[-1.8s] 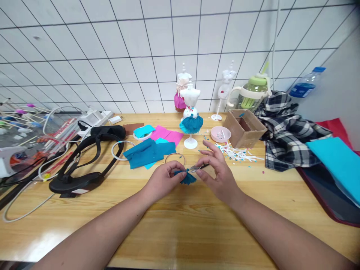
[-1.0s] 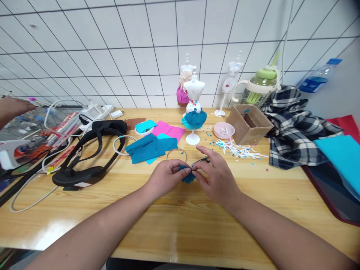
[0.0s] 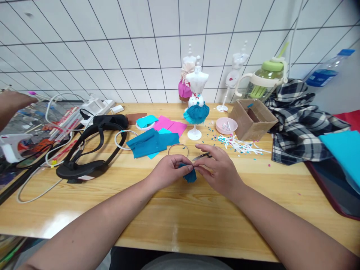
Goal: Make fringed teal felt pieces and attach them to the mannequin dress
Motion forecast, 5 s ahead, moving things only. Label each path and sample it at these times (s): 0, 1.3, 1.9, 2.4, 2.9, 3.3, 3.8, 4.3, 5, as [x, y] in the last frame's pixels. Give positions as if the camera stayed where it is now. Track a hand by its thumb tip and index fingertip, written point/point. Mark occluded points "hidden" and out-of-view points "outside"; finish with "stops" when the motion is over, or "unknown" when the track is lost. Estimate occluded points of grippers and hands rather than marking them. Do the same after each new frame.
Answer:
fringed teal felt piece: [190, 175] [195, 171] [193, 181] [192, 158] [194, 156] [195, 154] [195, 154] [194, 157] [200, 164]
black thread snips: [204, 156] [217, 150] stops
left hand: [196, 168]/[194, 168] [196, 175]/[193, 174] [195, 169]/[192, 174] [187, 155]/[186, 156] [188, 156]/[187, 157] [188, 155]/[187, 157] [189, 154]/[186, 157] [188, 157]/[186, 159] [193, 166]/[191, 167]
right hand: [198, 166]/[194, 166] [195, 169]/[196, 164] [199, 180]/[192, 163] [198, 165]/[195, 160] [199, 160]/[196, 151] [202, 153]/[196, 149] [200, 156]/[197, 149] [198, 166]/[192, 150] [203, 156]/[198, 149]

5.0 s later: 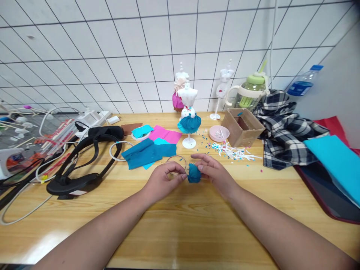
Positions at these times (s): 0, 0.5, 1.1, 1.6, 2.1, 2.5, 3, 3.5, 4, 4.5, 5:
fringed teal felt piece: [194, 173] [195, 178] [189, 178] [185, 175] [185, 175] [186, 177] [188, 178] [188, 178] [194, 188] [191, 181] [187, 179]
black thread snips: [209, 160] [209, 160] [201, 171] [195, 170] [197, 172] [196, 176] [196, 176] [196, 177] [207, 177] [227, 173] [227, 173]
left hand: [188, 175]/[186, 177] [188, 180]/[189, 181] [181, 179]/[183, 180] [176, 177]/[177, 176] [178, 177]/[177, 176] [179, 178]/[178, 179] [181, 179]/[178, 181] [181, 179]/[179, 181] [186, 187]/[187, 189] [190, 183]/[186, 174] [183, 170]/[184, 174]
right hand: [197, 166]/[192, 158] [200, 162]/[195, 156] [210, 170]/[204, 168] [196, 168]/[201, 168] [198, 164]/[205, 172] [195, 166]/[203, 174] [195, 168]/[202, 174] [195, 168]/[202, 174] [204, 166]/[205, 163] [190, 175]/[189, 166] [194, 175]/[189, 166]

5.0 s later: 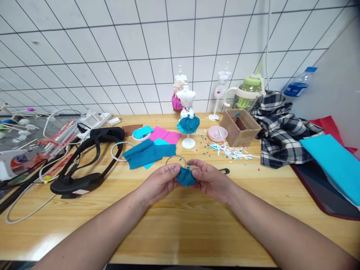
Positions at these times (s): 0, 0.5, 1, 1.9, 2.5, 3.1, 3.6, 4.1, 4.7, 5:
fringed teal felt piece: [186, 177] [187, 175] [186, 171] [193, 163] [195, 135] [187, 135] [185, 137] [185, 137] [186, 137] [189, 139]
white mini mannequin with teal skirt: [188, 115] [188, 115] [188, 115] [187, 115] [188, 120] [189, 125] [189, 127] [189, 127] [190, 128] [194, 125]
left hand: [182, 168]/[183, 173] [185, 170]/[187, 173] [190, 181]/[193, 173] [186, 144]/[180, 139] unknown
right hand: [192, 173]/[188, 165] [191, 171]/[190, 163] [192, 169]/[190, 161] [201, 161]/[198, 155] [203, 131]/[200, 124] [192, 134]/[199, 129] [192, 135]/[197, 131] [192, 136]/[197, 134] [193, 134]/[199, 134] [195, 136]/[201, 116]

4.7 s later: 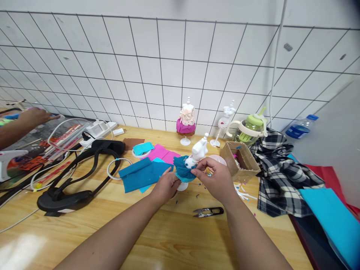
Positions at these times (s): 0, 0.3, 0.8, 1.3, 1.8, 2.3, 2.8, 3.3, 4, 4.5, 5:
fringed teal felt piece: [185, 172] [187, 174] [188, 176] [183, 167] [177, 155] [178, 159] [184, 163] [191, 167] [187, 165] [189, 168] [190, 168]
white mini mannequin with teal skirt: [191, 161] [194, 164] [196, 165] [187, 155] [180, 146] [182, 149] [185, 150] [187, 153] [188, 152] [185, 155] [187, 155]
left hand: [181, 180]/[187, 181] [180, 180]/[186, 184] [181, 182]/[188, 185] [183, 180]/[186, 183] [179, 173]/[178, 178] [178, 173]/[176, 178] [178, 173]/[178, 177] [179, 175]/[181, 178] [181, 176]/[179, 182] stops
right hand: [193, 171]/[198, 171] [194, 173]/[203, 151] [196, 175]/[202, 153] [194, 176]/[185, 165] [190, 171]/[188, 172] [190, 169]/[185, 170] [197, 165]/[196, 172] [199, 168]/[200, 173] [198, 165]/[198, 174] [195, 168]/[199, 176] [193, 170]/[197, 176]

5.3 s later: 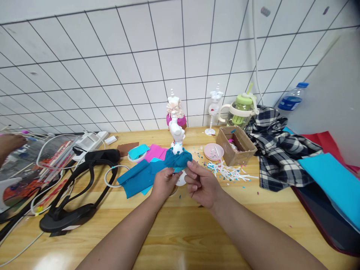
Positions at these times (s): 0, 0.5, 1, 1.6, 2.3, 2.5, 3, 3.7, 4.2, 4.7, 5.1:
fringed teal felt piece: [182, 160] [173, 160] [177, 160] [181, 160] [182, 160] [183, 161] [161, 153] [173, 142] [174, 147] stops
black thread snips: [221, 196] [221, 196] [221, 196] [221, 196] [221, 196] [221, 196] [221, 196] [209, 202] [204, 190] [211, 176] [187, 234]
white mini mannequin with teal skirt: [177, 147] [165, 149] [173, 147] [180, 148] [178, 148] [181, 149] [168, 143] [183, 137] [182, 141] stops
small teal felt rectangle: [157, 167] [157, 167] [157, 167] [157, 167] [157, 167] [157, 167] [157, 167] [157, 167] [157, 167] [166, 168] [167, 168]
thin tape ring: [171, 189] [171, 189] [171, 189] [171, 189] [171, 189] [171, 189] [171, 189] [171, 189] [171, 189] [145, 207] [147, 214]
left hand: [179, 172]/[179, 177] [175, 169]/[176, 170] [178, 170]/[177, 173] [179, 172]/[180, 174] [179, 172]/[180, 173] [179, 172]/[181, 174] [176, 170]/[178, 168] [180, 160]/[183, 161] [182, 163]/[184, 161] [163, 178]/[167, 174] [165, 186]/[169, 177]
right hand: [187, 163]/[193, 169] [181, 168]/[182, 171] [184, 166]/[187, 176] [187, 164]/[192, 176] [184, 166]/[188, 172] [184, 165]/[191, 173] [201, 161]/[202, 161] [213, 216]/[207, 200] [210, 189]/[208, 192] [212, 185]/[210, 186] [178, 235]/[171, 232]

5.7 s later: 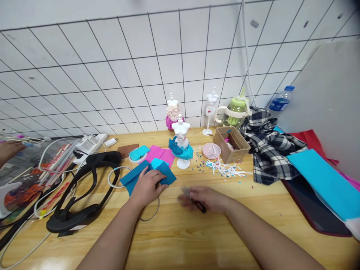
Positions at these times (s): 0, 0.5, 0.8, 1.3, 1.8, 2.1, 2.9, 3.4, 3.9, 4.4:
black thread snips: [195, 200] [199, 181] [197, 182] [194, 193] [195, 195] [194, 191] [189, 200] [189, 198] [206, 181] [192, 197]
small teal felt rectangle: [166, 175] [187, 193] [187, 193] [193, 208] [182, 201] [181, 204] [180, 213] [180, 213] [197, 189] [185, 196]
thin tape ring: [148, 208] [148, 208] [148, 208] [148, 208] [148, 208] [148, 208] [148, 208] [148, 208] [164, 203] [165, 200]
left hand: [166, 184]/[167, 180] [181, 204]/[187, 197] [167, 207]/[155, 208] [178, 201]/[169, 197] [188, 196]/[189, 194] [185, 193]/[184, 200] [188, 201]/[187, 205] [188, 202]/[190, 202] [170, 194]/[167, 191] [171, 190]/[170, 194]
right hand: [191, 192]/[184, 193] [203, 181]/[201, 181] [201, 186]/[196, 179] [198, 193]/[195, 187] [192, 194]/[191, 192] [193, 192]/[192, 191] [190, 197]/[195, 203] [192, 194]/[196, 200] [204, 182]/[207, 179] [193, 200]/[187, 189]

